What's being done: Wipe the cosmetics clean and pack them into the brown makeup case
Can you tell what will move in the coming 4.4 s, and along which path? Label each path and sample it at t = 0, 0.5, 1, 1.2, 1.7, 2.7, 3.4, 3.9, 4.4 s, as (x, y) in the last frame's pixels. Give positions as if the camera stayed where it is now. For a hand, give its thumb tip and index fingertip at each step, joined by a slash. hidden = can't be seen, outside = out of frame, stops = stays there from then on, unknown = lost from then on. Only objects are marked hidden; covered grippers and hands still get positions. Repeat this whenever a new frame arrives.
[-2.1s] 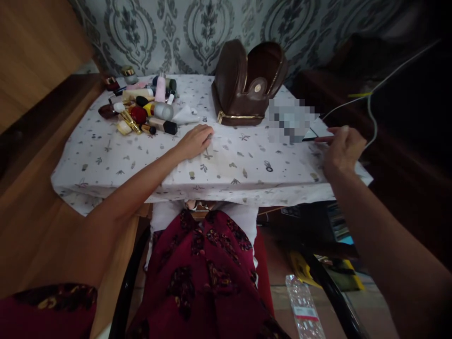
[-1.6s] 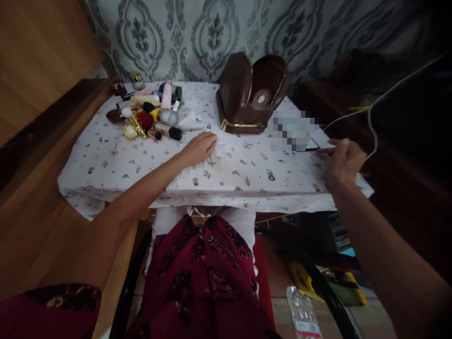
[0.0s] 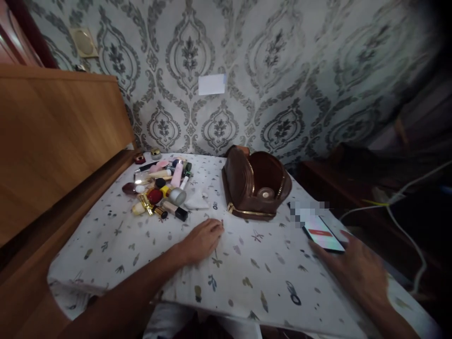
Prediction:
white wipe: (197, 201) (200, 201) (169, 186) (159, 187) (182, 194) (124, 188) (127, 184) (129, 191) (131, 175)
frosted jar with gold lid: (177, 196) (177, 196) (177, 196) (177, 196) (177, 196) (179, 195) (180, 194) (183, 185) (184, 187)
left hand: (219, 236)/(225, 235) (197, 205)/(200, 202) (165, 179)/(161, 183) (154, 176)/(150, 178) (180, 196)/(181, 197) (112, 180)/(112, 179) (133, 183)/(135, 182) (124, 175)/(127, 172) (140, 157)/(136, 153)
right hand: (313, 241)/(334, 226) (243, 224)/(238, 223) (198, 209)/(195, 204) (182, 204)/(186, 192) (179, 200)/(182, 194) (177, 199)/(183, 190) (177, 198)/(183, 190) (185, 191)/(190, 185) (182, 196)/(188, 185)

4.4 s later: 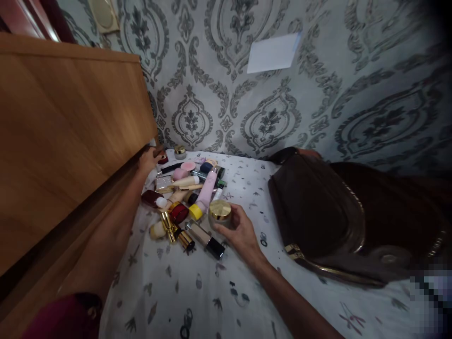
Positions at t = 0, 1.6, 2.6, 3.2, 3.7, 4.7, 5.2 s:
white wipe: (150, 177) outside (276, 309) (266, 320) outside (273, 331) (259, 329)
red jar with rose-gold lid: (162, 156) (284, 279) (281, 309) (280, 296) (272, 311) (287, 319) (279, 320)
frosted jar with gold lid: (220, 214) hidden (214, 228) stops
left hand: (161, 158)/(157, 152) (301, 313)/(273, 251) (290, 290)/(284, 282) (277, 299)/(275, 257) (260, 281)/(266, 271) (295, 324)/(291, 297) (268, 288)/(255, 291)
right hand: (215, 224)/(223, 206) outside/(369, 310) (254, 314)/(263, 271) (292, 292)/(268, 271) (258, 307)/(267, 252) (280, 304)/(267, 252) (271, 332)/(261, 266)

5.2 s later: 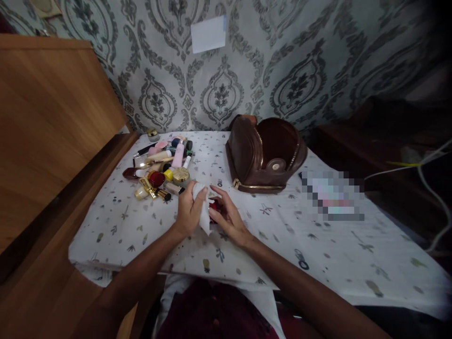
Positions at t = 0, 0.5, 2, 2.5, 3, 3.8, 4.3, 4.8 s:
white wipe: (203, 209) (212, 209) (195, 214) (211, 199) (210, 195) (204, 196) stops
red jar with rose-gold lid: (216, 206) (223, 201) (209, 216) (220, 195) stops
left hand: (205, 187)/(201, 195) (222, 205)/(218, 187) (208, 191)/(208, 190) (218, 200)/(210, 179) (213, 200)/(216, 179) (209, 191)/(211, 190) (210, 190)/(208, 193) (211, 190)/(207, 197)
right hand: (209, 209)/(209, 187) (220, 189)/(212, 192) (208, 219)/(205, 195) (222, 190)/(215, 190) (220, 189)/(212, 189) (223, 189)/(214, 188) (223, 192)/(219, 187) (229, 185)/(219, 185)

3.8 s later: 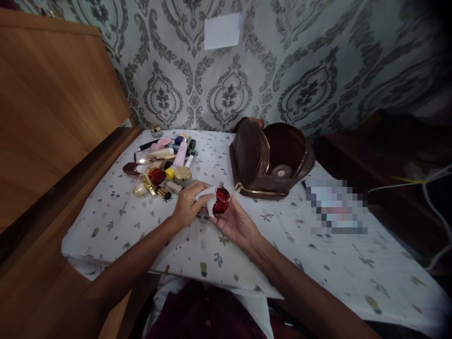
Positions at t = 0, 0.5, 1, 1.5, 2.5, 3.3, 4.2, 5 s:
white wipe: (206, 198) (206, 197) (208, 198) (206, 199) (206, 200) (211, 202) (205, 207) (213, 211)
red jar with rose-gold lid: (221, 202) (221, 201) (224, 200) (222, 199) (222, 193) (224, 192) (220, 194) (246, 179)
left hand: (212, 193)/(214, 192) (213, 192)/(210, 195) (214, 193)/(209, 199) (211, 191)/(207, 200) (212, 188)/(211, 199) (217, 198)/(217, 187) (208, 185)/(214, 192) (215, 193)/(209, 205)
right hand: (226, 192)/(216, 190) (226, 195)/(222, 189) (233, 189)/(222, 187) (232, 188)/(219, 183) (227, 196)/(226, 186) (222, 198)/(227, 195) (227, 190)/(221, 195) (242, 189)/(258, 169)

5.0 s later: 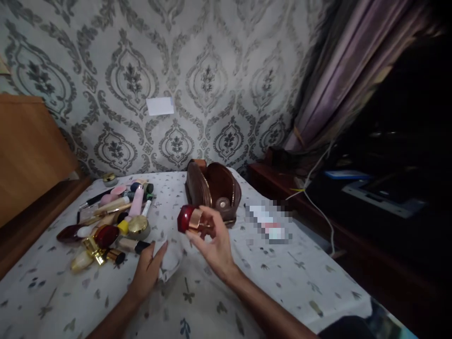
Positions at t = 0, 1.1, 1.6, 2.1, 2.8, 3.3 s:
white wipe: (169, 261) (178, 263) (178, 263) (178, 261) (177, 257) (176, 254)
left hand: (169, 240)/(166, 255) (174, 257)/(176, 250) (172, 260)/(172, 251) (172, 256)/(175, 246) (172, 258)/(182, 250) (171, 257)/(181, 249)

